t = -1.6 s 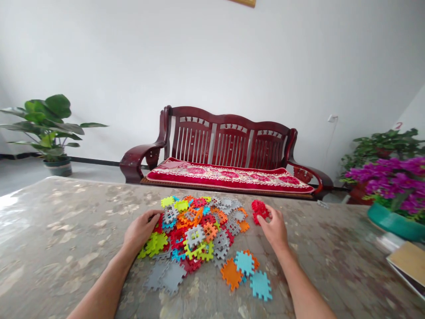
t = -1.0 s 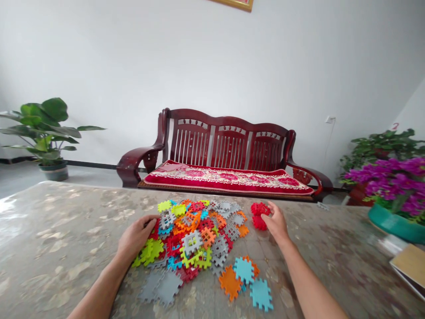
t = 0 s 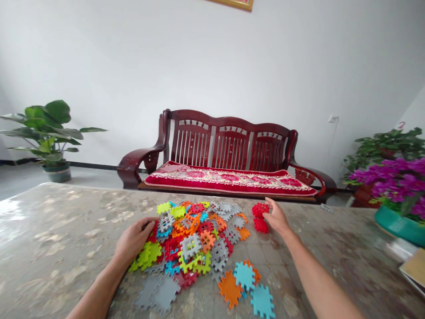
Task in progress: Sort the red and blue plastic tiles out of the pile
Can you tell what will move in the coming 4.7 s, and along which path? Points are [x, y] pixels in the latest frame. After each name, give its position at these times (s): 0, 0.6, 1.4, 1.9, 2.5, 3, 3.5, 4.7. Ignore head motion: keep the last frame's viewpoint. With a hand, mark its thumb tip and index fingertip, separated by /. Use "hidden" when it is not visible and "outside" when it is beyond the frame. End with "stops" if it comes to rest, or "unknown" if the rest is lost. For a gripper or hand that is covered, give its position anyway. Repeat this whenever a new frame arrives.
red plastic tile: [227, 245] [227, 245] [227, 245] [227, 245] [227, 245] [227, 245] [227, 245] [229, 234]
right hand: [265, 214]/[264, 199] [267, 213]/[269, 200] [263, 211]/[267, 202] [261, 216]/[255, 201] [256, 215]/[255, 201] [259, 217]/[253, 202] [254, 220]/[247, 209] [236, 243]/[225, 219]

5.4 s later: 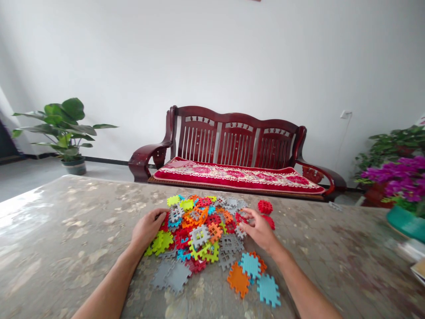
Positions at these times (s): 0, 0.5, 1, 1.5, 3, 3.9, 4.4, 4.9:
red plastic tile: [242, 219] [236, 227] [235, 229] [235, 231] [266, 204] stops
right hand: [241, 223]/[242, 210] [245, 233]/[235, 211] [237, 239]/[233, 216] [239, 240]/[233, 218] [271, 207]/[266, 193] [246, 223]/[238, 218] [234, 230]/[232, 222] [234, 231]/[233, 226]

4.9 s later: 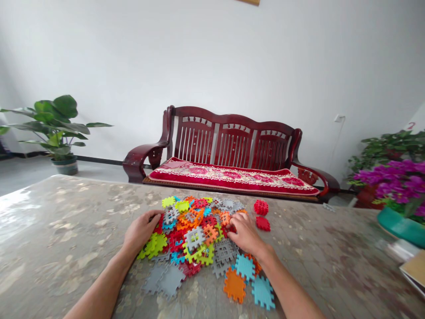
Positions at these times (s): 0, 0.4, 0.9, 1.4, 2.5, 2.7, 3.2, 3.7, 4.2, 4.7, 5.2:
red plastic tile: [228, 229] [229, 229] [228, 229] [236, 222] [241, 219] [241, 222] [238, 224] [245, 212] [262, 205] stops
right hand: [230, 233]/[229, 228] [229, 236]/[228, 227] [229, 238]/[228, 225] [244, 223]/[241, 220] [246, 215]/[240, 210] [243, 220]/[238, 214] [239, 231]/[235, 216] [247, 218]/[246, 202] [264, 203]/[267, 194] [264, 207]/[263, 194] [249, 214]/[244, 208]

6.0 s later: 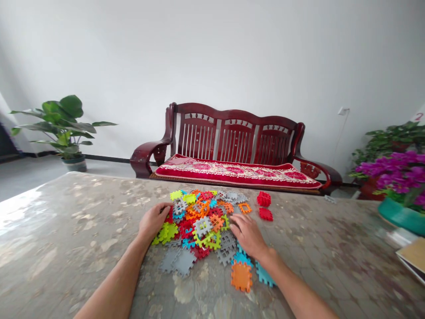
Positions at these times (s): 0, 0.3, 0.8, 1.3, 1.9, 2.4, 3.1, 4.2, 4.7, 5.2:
solid orange tile: [242, 276] [242, 277] [233, 248] [236, 251] stops
solid light blue tile: [244, 253] [243, 244] [237, 231] [239, 229] stops
right hand: [231, 227]/[228, 218] [235, 260]/[235, 228] [233, 237]/[232, 223] [260, 219]/[251, 218] [259, 218]/[251, 219] [256, 220]/[250, 220] [252, 220]/[248, 221] [248, 224]/[246, 223] [251, 224]/[247, 222] [265, 224]/[259, 221]

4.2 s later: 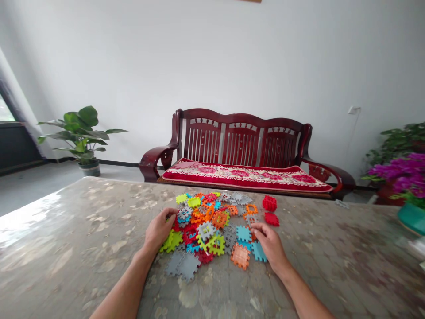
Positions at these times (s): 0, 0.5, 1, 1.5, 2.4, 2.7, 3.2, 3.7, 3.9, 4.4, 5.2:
blue open-frame tile: hidden hidden hidden hidden hidden hidden hidden [194, 249] [194, 249] [193, 247] [248, 230]
left hand: [174, 215]/[177, 213] [175, 215]/[178, 213] [175, 214]/[178, 213] [175, 215]/[178, 214] [176, 212]/[178, 212] [171, 211]/[173, 209] [179, 212]/[181, 213] [183, 214]/[184, 217] [187, 218]/[188, 218] [189, 222]/[191, 213] [189, 221]/[190, 214]
right hand: [253, 229]/[250, 227] [256, 228]/[252, 227] [271, 229]/[264, 226] [267, 230]/[260, 228] [266, 228]/[259, 226] [265, 229]/[259, 227] [266, 230]/[259, 228] [260, 233]/[254, 229] [235, 246]/[228, 241] [198, 251]/[194, 246] [256, 227]/[252, 221]

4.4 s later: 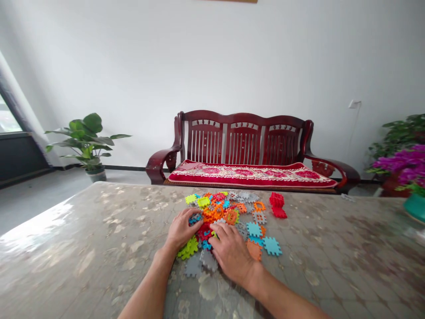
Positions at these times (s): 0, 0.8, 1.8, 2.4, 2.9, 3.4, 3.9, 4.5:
blue open-frame tile: [207, 245] [257, 226] [294, 214] [294, 213] [291, 208] stops
blue plastic tile: [195, 219] [194, 218] [194, 218] [193, 219] [193, 219] [193, 218] [192, 217] [185, 213]
left hand: [201, 221]/[201, 212] [200, 219]/[201, 213] [200, 219]/[199, 212] [200, 219]/[198, 213] [199, 219]/[198, 213] [200, 219]/[199, 213] [197, 216]/[198, 212] [190, 210]/[191, 208]
right hand: [213, 248]/[208, 242] [265, 222]/[261, 218] [292, 216]/[295, 208] [296, 217]/[294, 216] [293, 212]/[291, 211] [291, 212]/[286, 208] [257, 223]/[250, 215] [224, 205]/[219, 196]

